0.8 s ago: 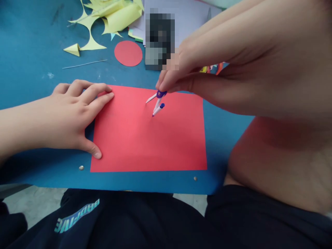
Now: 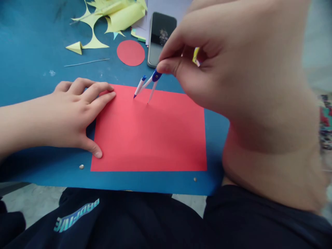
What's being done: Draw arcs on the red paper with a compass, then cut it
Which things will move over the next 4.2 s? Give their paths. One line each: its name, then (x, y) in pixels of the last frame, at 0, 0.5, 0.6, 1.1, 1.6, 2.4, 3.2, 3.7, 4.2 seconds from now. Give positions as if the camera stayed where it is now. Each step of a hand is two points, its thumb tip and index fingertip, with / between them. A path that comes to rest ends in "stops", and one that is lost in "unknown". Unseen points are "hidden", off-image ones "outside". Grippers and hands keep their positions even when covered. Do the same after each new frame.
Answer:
blue and white drawing compass: (149, 82) (159, 99) (161, 102) (149, 85) (151, 80) (157, 115) (168, 122) (170, 118) hidden
left hand: (104, 141)/(113, 92) (103, 143)/(114, 92) (103, 141)/(112, 92) (105, 141)/(113, 92) (105, 142)/(116, 92) (108, 138)/(114, 90) (114, 143)/(113, 90) (110, 152)/(114, 89) (110, 145)/(115, 89)

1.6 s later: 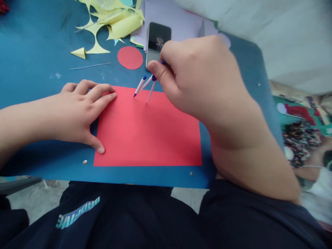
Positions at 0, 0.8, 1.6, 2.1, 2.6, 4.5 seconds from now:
blue and white drawing compass: (149, 82) (155, 113) (165, 119) (167, 117) hidden hidden
left hand: (107, 140)/(116, 93) (109, 136)/(115, 92) (115, 140)/(114, 91) (112, 148)/(115, 90) (111, 143)/(116, 90) (112, 143)/(115, 90)
right hand: (153, 66)/(161, 75) (167, 105)/(157, 113) (179, 113)/(170, 120) (175, 111)/(169, 116) unknown

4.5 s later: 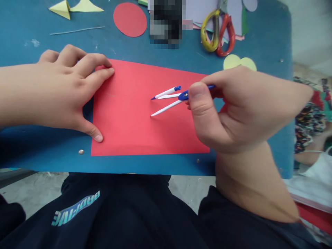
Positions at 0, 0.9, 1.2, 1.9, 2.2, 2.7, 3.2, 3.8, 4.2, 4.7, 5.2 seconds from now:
blue and white drawing compass: hidden (166, 109) (163, 112) (157, 110) (158, 109) (158, 107) (157, 110) (158, 107) (157, 108) (156, 109) (155, 110)
left hand: (109, 130)/(111, 68) (111, 126)/(112, 68) (114, 127)/(112, 68) (112, 126)/(114, 67) (109, 128)/(112, 66) (116, 126)/(110, 66) (115, 126)/(111, 66) (117, 128)/(113, 67) (113, 130)/(114, 66) (113, 126)/(115, 65) (113, 131)/(112, 66)

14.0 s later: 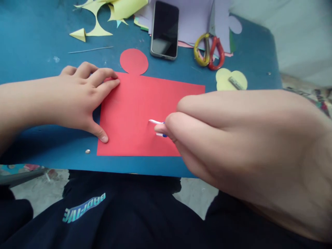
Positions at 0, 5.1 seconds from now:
blue and white drawing compass: (157, 127) (147, 111)
right hand: (164, 119)/(197, 146) (164, 111)/(190, 133)

